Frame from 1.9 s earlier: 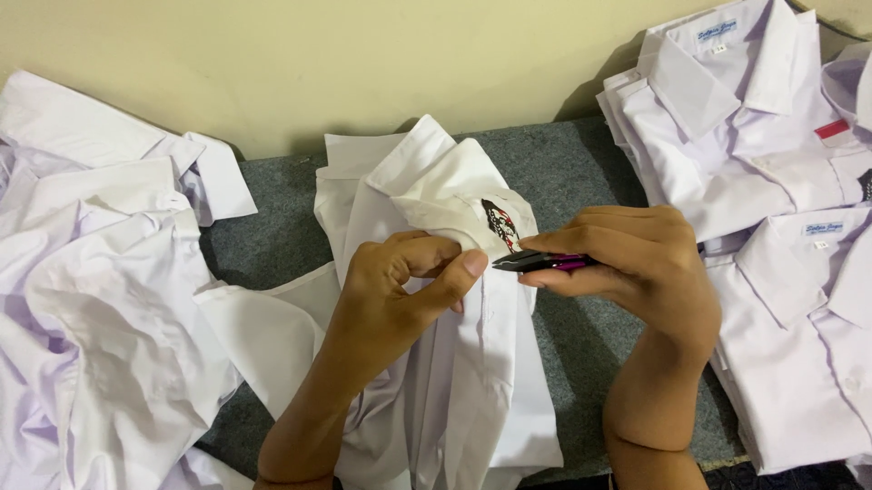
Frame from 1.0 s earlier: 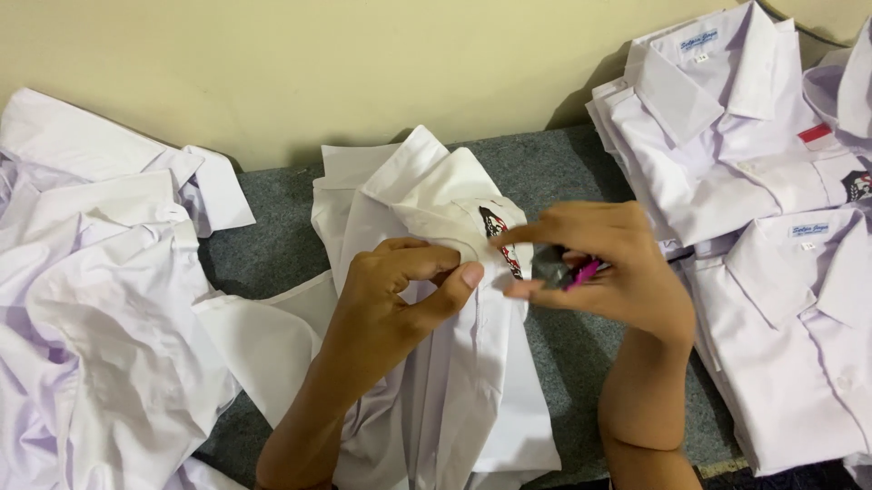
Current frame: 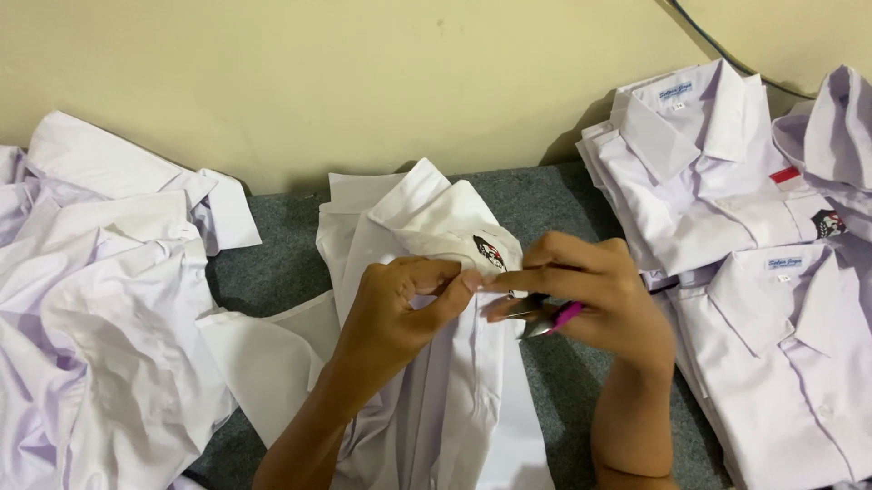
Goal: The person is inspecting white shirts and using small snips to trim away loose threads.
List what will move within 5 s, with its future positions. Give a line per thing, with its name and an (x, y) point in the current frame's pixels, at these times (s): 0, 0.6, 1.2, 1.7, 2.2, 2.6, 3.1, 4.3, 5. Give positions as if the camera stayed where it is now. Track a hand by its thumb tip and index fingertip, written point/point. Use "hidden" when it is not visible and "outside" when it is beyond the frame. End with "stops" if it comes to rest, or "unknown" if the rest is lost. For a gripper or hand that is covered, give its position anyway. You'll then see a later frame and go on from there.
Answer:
black and magenta thread snips: (552, 314) (635, 270) (551, 280) (643, 227) (536, 293) (609, 257) (554, 261) (581, 234) (585, 270)
left hand: (478, 271)/(466, 308) (479, 286)/(481, 297) (485, 287)/(484, 297) (487, 292)/(465, 302) (472, 273)/(478, 257) (461, 257)/(467, 242) (453, 246)/(460, 214) (411, 242)/(421, 233) (489, 292)/(462, 308)
right hand: (494, 315)/(491, 282) (563, 267)/(574, 255) (504, 289)/(519, 280) (592, 217)/(601, 193) (487, 321)/(522, 306) (555, 260)/(557, 263) (488, 279)/(542, 276) (511, 233)/(576, 253) (521, 290)/(585, 286)

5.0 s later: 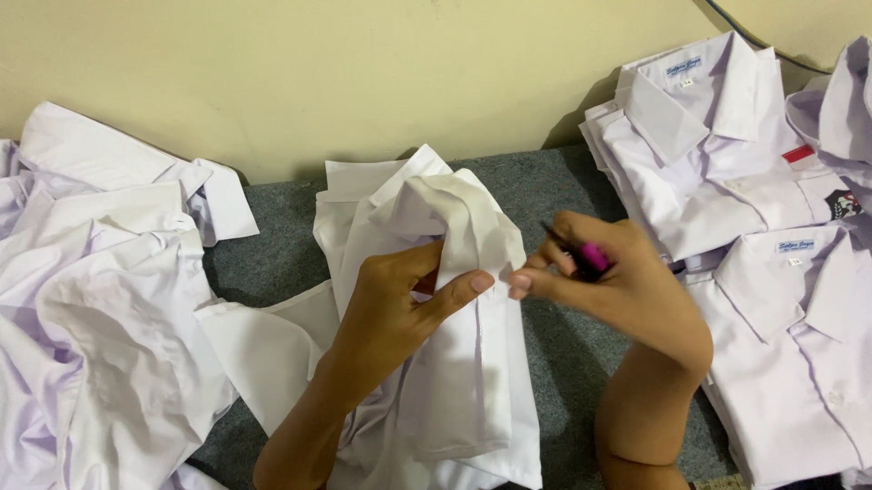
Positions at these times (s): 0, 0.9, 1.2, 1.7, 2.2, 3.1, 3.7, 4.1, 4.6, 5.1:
black and magenta thread snips: (585, 256) (579, 266) (580, 274) (604, 261) (553, 328) (549, 319) (554, 307) (554, 301) stops
left hand: (485, 280)/(457, 297) (467, 308)/(477, 272) (472, 325)/(475, 305) (459, 287)/(444, 291) (474, 299)/(467, 295) (473, 296)/(448, 303) (474, 286)/(470, 292) (470, 277)/(474, 286) (469, 278)/(464, 291) (470, 277)/(468, 290)
right hand: (518, 278)/(584, 273) (499, 310)/(567, 285) (501, 305)/(568, 293) (615, 240)/(593, 290) (544, 291)/(529, 363) (535, 283)/(569, 349) (524, 298)/(567, 328) (520, 296)/(566, 323) (518, 296)/(559, 321) (514, 293)/(557, 316)

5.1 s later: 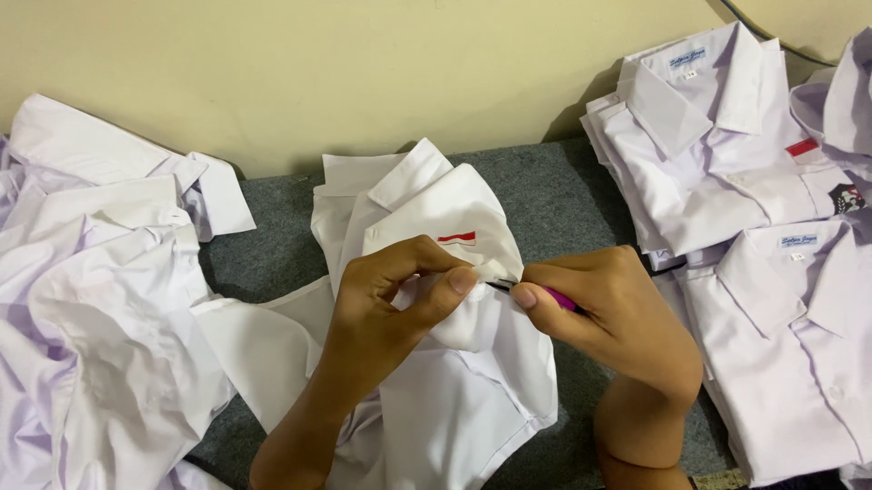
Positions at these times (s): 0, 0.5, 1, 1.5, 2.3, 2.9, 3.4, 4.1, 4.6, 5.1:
black and magenta thread snips: (552, 295) (553, 296) (551, 291) (550, 287) (552, 283) (550, 287) (550, 291) (521, 309) (511, 308) (499, 314)
left hand: (469, 274)/(468, 287) (469, 275)/(472, 283) (468, 274)/(474, 280) (470, 271)/(480, 271) (472, 269)/(486, 268) (469, 271)/(483, 272) (470, 272)/(480, 277) (457, 263)/(457, 249) (452, 279)/(447, 268) (445, 289)/(435, 280)
right hand: (515, 291)/(558, 313) (517, 291)/(558, 312) (517, 286)/(556, 308) (514, 283)/(556, 302) (518, 281)/(555, 300) (517, 283)/(556, 298) (516, 284)/(552, 299) (523, 256)/(481, 320) (509, 259)/(490, 330) (506, 264)/(484, 344)

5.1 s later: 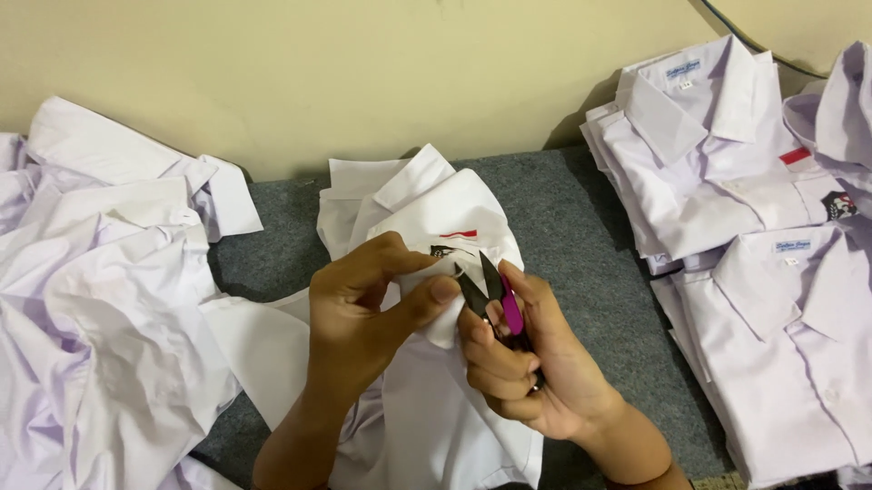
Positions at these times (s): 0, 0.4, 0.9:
right hand: (509, 262)/(487, 338) (509, 256)/(515, 330) (502, 266)/(514, 330)

